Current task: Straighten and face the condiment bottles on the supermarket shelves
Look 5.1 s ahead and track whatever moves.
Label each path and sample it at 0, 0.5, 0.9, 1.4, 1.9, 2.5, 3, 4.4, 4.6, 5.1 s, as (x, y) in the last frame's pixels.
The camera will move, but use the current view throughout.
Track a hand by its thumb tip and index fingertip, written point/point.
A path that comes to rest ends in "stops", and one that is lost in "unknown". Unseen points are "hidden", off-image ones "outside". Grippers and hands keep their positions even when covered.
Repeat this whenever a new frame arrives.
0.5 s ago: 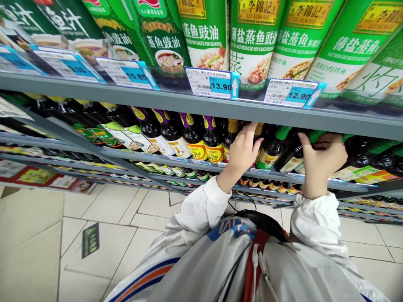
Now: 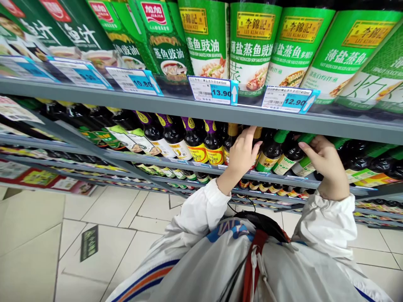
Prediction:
green-capped bottle with lime-white label: (308, 163) (307, 163) (303, 162) (304, 163) (310, 160) (309, 159) (309, 160) (325, 161) (320, 159) (314, 155)
left hand: (260, 141)/(254, 126) (260, 141)/(255, 126) (260, 141)/(256, 125) (260, 141)/(255, 126) (260, 140)/(253, 126) (261, 142)/(251, 127) (260, 142)/(251, 127) (335, 161)/(331, 143) (333, 155)/(321, 140) (324, 153)/(311, 139)
right hand: (299, 143)/(306, 145) (292, 146)/(301, 144) (290, 142)/(303, 143) (291, 145)/(302, 144) (320, 148)/(342, 151) (307, 154)/(319, 148) (313, 158)/(321, 150) (399, 195)/(399, 189) outside/(402, 162) (355, 149)/(365, 153)

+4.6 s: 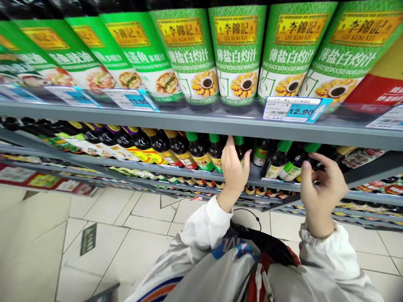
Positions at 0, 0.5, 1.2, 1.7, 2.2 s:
green-capped bottle with lime-white label: (276, 160) (275, 161) (269, 161) (266, 161) (260, 159)
right hand: (307, 164)/(309, 155) (271, 143)/(289, 147) (268, 146)/(294, 142) (268, 146)/(285, 153) (261, 149)/(271, 146)

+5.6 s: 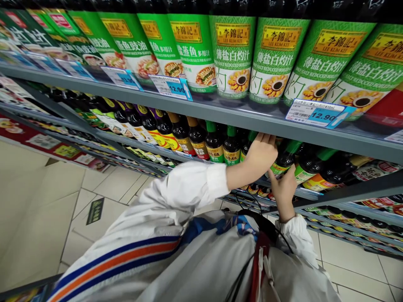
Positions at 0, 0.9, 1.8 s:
green-capped bottle with lime-white label: (285, 159) (297, 168) (301, 167)
left hand: (273, 146)/(273, 144) (282, 165)/(276, 138) (277, 164)/(274, 138)
right hand: (270, 168)/(289, 161) (287, 168)/(301, 160) (309, 163)/(310, 160)

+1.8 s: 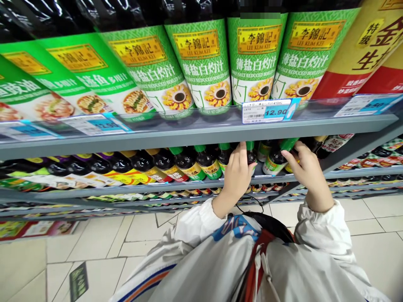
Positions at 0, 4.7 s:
green-capped bottle with lime-white label: (278, 158) (269, 158)
right hand: (283, 153)/(284, 148) (288, 133)/(286, 134)

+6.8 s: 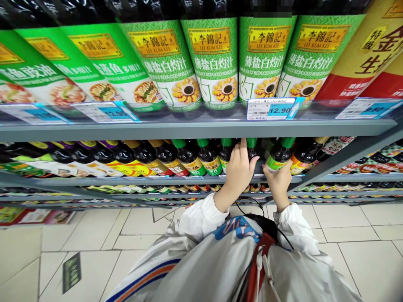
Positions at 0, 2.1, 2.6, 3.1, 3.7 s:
green-capped bottle with lime-white label: (280, 155) (268, 157) stops
right hand: (264, 165)/(283, 158) (286, 182)/(308, 172) (268, 178)/(276, 165) (264, 182)/(271, 170) (266, 194)/(274, 184)

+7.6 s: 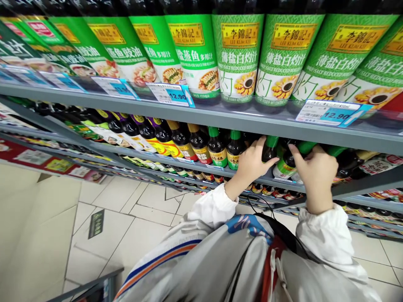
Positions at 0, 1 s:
left hand: (278, 160)/(265, 136) (216, 165)/(218, 153)
right hand: (295, 147)/(307, 155) (297, 177)/(308, 169)

